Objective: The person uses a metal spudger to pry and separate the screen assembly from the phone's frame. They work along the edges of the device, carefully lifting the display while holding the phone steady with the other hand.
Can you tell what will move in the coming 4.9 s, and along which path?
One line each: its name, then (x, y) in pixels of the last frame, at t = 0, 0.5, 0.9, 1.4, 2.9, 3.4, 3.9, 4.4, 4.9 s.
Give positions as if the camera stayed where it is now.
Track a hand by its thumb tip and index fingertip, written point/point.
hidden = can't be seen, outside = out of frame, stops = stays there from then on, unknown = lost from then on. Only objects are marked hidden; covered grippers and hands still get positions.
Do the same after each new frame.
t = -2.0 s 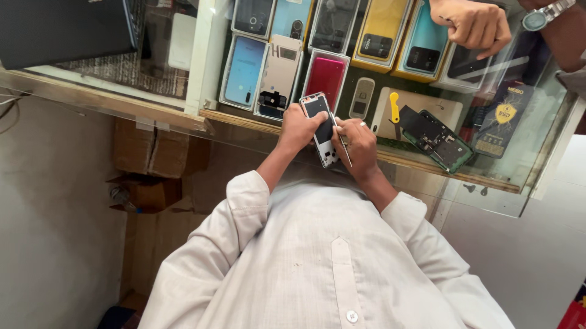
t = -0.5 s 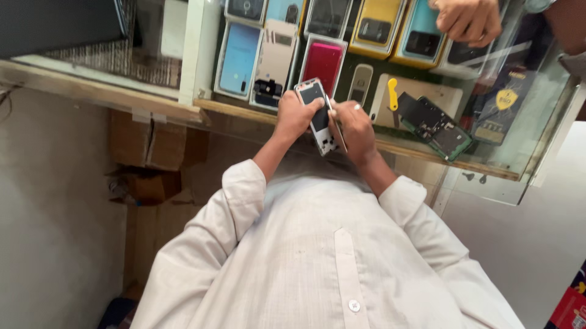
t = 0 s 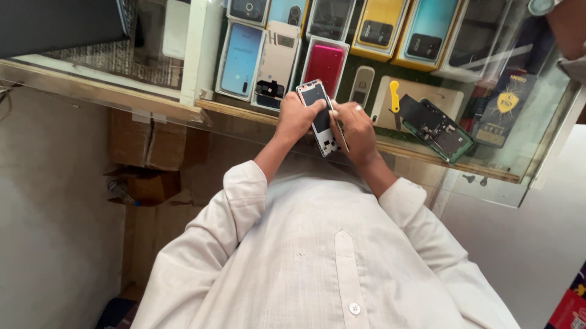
thin metal spudger (tweezers): (341, 131) (338, 129) (342, 129) (340, 124) (350, 132) (347, 128) (350, 136) stops
right hand: (332, 116)/(334, 109) (328, 112)/(332, 105) (332, 113)/(336, 110) (333, 111)/(336, 108) (338, 115)/(341, 115) (338, 118)/(342, 115) (339, 123)/(343, 123) (342, 123)/(343, 117) (336, 119)/(340, 118)

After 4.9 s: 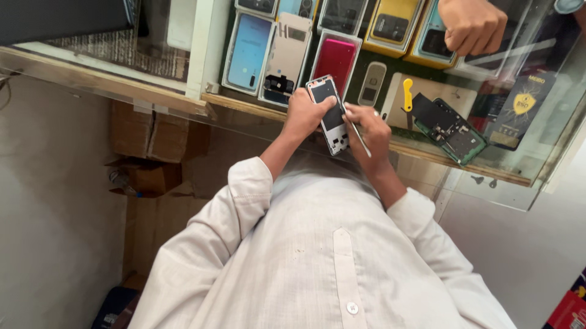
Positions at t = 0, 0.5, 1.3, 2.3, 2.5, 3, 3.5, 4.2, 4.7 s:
thin metal spudger (tweezers): (357, 133) (363, 122) (372, 93) (366, 101) (368, 100) (371, 94) (370, 109) (374, 119) (370, 128)
right hand: (344, 116)/(348, 115) (346, 108)/(350, 106) (348, 91)/(351, 94) (346, 95)/(348, 96) (347, 95)/(349, 97) (348, 94)/(351, 97) (349, 104)/(350, 105) (351, 115)/(354, 115) (353, 118)/(354, 120)

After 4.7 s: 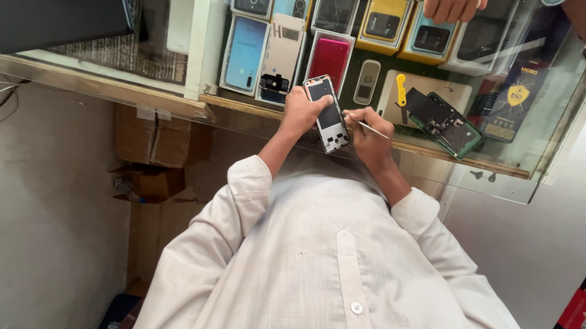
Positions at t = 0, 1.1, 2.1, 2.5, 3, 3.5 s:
opened phone frame with dark panel: (327, 113) (328, 114) (319, 120) (315, 120) (312, 125) (311, 128)
thin metal spudger (tweezers): (367, 126) (366, 119) (425, 116) (427, 109) (429, 129) (434, 127)
left hand: (330, 98)/(324, 98) (331, 98)/(324, 98) (322, 102)/(321, 104) (319, 99)/(317, 104) (314, 105)/(315, 110) (313, 108)/(314, 107)
right hand: (350, 117)/(352, 118) (346, 109)/(349, 107) (395, 111)/(402, 114) (401, 107)/(407, 110) (400, 114)/(406, 121) (405, 116)/(410, 122)

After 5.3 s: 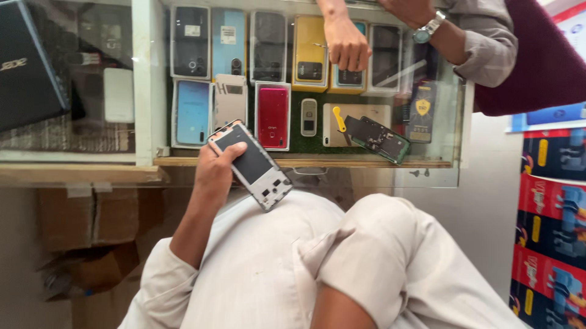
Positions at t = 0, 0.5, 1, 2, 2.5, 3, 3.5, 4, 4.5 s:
opened phone frame with dark panel: (250, 164) (257, 171) (277, 169) (291, 179) (263, 173) (256, 195) (293, 188) (290, 188) (285, 186)
thin metal spudger (tweezers): hidden hidden hidden (321, 117) (349, 147) (345, 152) (334, 160) (318, 170) (317, 169)
left hand: (242, 146)/(245, 138) (248, 150)/(250, 143) (268, 149)/(269, 140) (290, 159)/(295, 157) (256, 151)/(263, 148) (247, 171)/(254, 167) (291, 171)/(292, 169) (288, 165)/(290, 173) (285, 163)/(288, 169)

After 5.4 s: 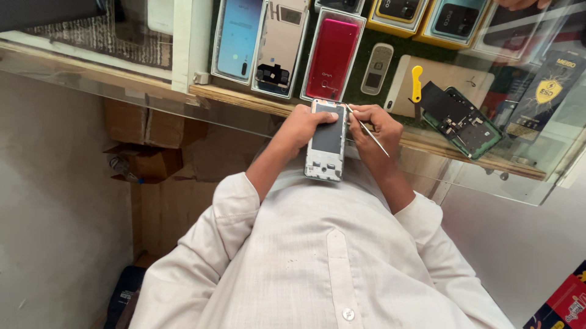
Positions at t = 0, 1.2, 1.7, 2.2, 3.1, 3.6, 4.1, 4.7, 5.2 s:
opened phone frame with dark panel: (327, 141) (311, 138) (311, 138) (313, 134) stops
left hand: (334, 116)/(337, 119) (328, 114)/(323, 123) (328, 115)/(322, 122) (329, 114)/(322, 123) (330, 113)/(322, 120) stops
right hand: (352, 116)/(356, 114) (350, 119)/(356, 121) (351, 119)/(356, 119) (351, 118)/(357, 119) (346, 113)/(352, 115) (345, 113)/(351, 114) (344, 111)/(350, 113) stops

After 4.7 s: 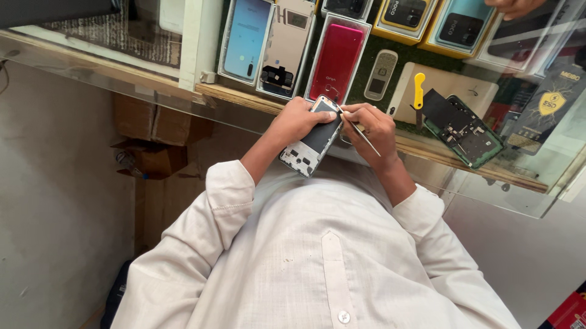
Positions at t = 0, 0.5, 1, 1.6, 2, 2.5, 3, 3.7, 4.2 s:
thin metal spudger (tweezers): (361, 133) (360, 132) (361, 132) (361, 129) (358, 125) (361, 125) (354, 119) (354, 117) (354, 114)
right hand: (342, 117)/(349, 118) (343, 117)/(349, 117) (342, 116)/(348, 115) (341, 114)/(348, 114) (340, 113)/(346, 112) (339, 110)/(346, 109) (335, 108)/(342, 106) (334, 101)/(341, 103) (331, 101)/(338, 101)

